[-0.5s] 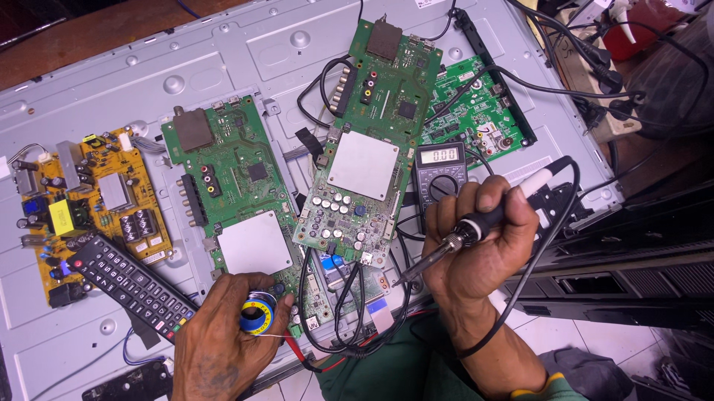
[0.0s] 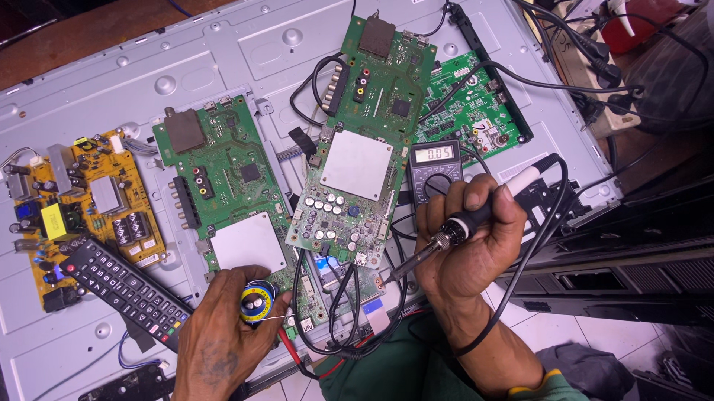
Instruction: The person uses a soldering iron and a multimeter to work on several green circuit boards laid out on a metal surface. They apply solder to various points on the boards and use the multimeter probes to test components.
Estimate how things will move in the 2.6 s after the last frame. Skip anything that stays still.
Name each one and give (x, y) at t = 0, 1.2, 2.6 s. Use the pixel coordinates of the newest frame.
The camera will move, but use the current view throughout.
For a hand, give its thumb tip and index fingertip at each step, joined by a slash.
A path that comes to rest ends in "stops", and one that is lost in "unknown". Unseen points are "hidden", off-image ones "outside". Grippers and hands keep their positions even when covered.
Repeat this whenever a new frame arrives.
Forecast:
soldering iron with black and white handle: (460, 227) (418, 250) (436, 226)
blue and yellow solder wire spool: (257, 302) (234, 306) (224, 299)
left hand: (285, 299)/(265, 278) (255, 315)/(237, 275) (245, 309)/(225, 273)
right hand: (499, 193)/(471, 210) (459, 211)/(425, 232) (465, 195)/(436, 208)

